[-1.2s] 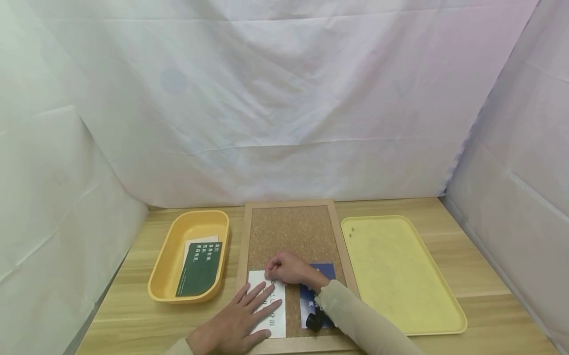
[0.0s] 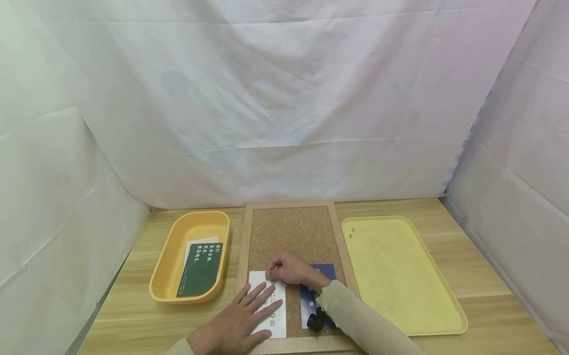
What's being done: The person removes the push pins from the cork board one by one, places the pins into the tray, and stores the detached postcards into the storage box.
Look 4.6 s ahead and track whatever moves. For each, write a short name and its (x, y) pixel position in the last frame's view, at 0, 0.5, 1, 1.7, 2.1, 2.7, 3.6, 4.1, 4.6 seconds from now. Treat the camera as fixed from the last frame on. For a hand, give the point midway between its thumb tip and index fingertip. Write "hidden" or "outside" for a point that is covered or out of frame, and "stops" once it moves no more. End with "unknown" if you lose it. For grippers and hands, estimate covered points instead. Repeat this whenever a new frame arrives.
small metal push pin: (269, 277) (269, 275) (269, 273) (276, 265) (284, 259) (306, 248) (333, 243) (345, 242) (357, 243)
right hand: (269, 280) (269, 278) (270, 277) (277, 269) (287, 261) (309, 251) (335, 247) (347, 245) (360, 245)

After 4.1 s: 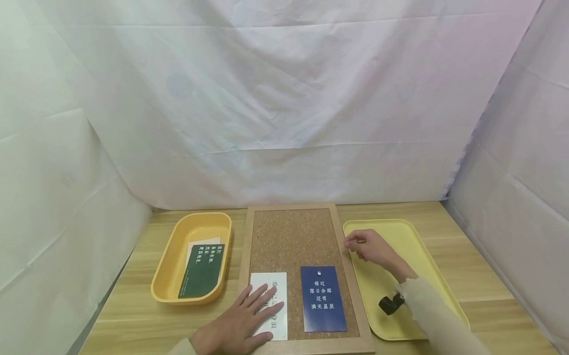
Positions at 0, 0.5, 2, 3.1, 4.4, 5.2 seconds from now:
small metal push pin: (347, 245) (359, 245) hidden hidden hidden hidden
right hand: (348, 247) (361, 247) (376, 249) (374, 249) (355, 244) (338, 249)

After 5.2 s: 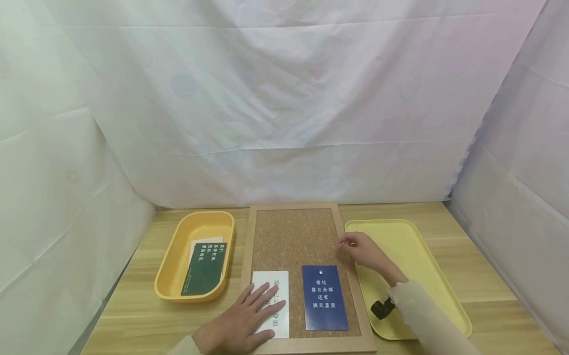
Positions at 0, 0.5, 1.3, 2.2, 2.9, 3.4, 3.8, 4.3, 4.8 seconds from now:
right hand: (340, 248) (330, 252) (314, 258) (300, 267) (290, 275) (287, 277) stops

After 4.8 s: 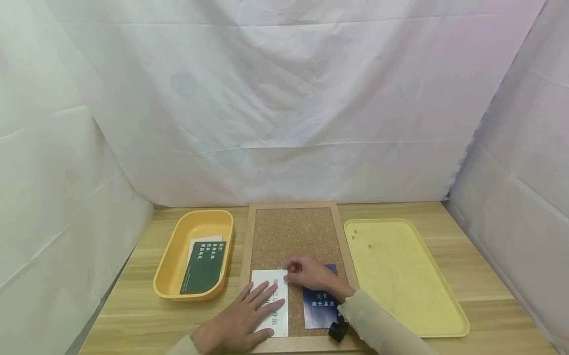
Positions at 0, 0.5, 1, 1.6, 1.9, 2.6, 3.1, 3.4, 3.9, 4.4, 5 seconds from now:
left hand: (280, 319) (279, 319) (279, 319) (279, 317) (278, 315) (268, 303) (250, 286) (235, 278) (210, 267) (193, 262) (179, 260)
right hand: (284, 277) (283, 278) (279, 279) (274, 286) stops

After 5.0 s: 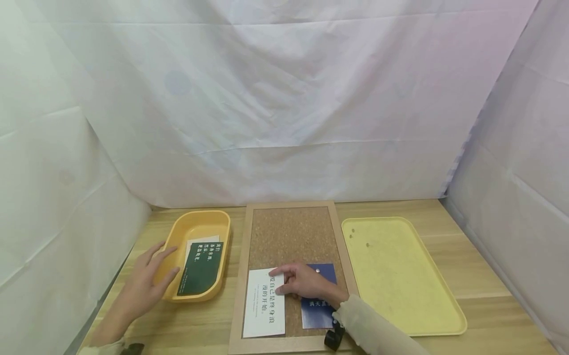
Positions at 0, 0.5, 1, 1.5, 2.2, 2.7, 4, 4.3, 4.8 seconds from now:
white postcard with black text: (265, 302) (265, 301) (265, 302) (265, 302) (265, 301) (265, 300) (263, 292) (262, 287) (253, 274)
right hand: (272, 287) (272, 287) (272, 286) (272, 287) (272, 286) (272, 285) (269, 277) (267, 270) (260, 258)

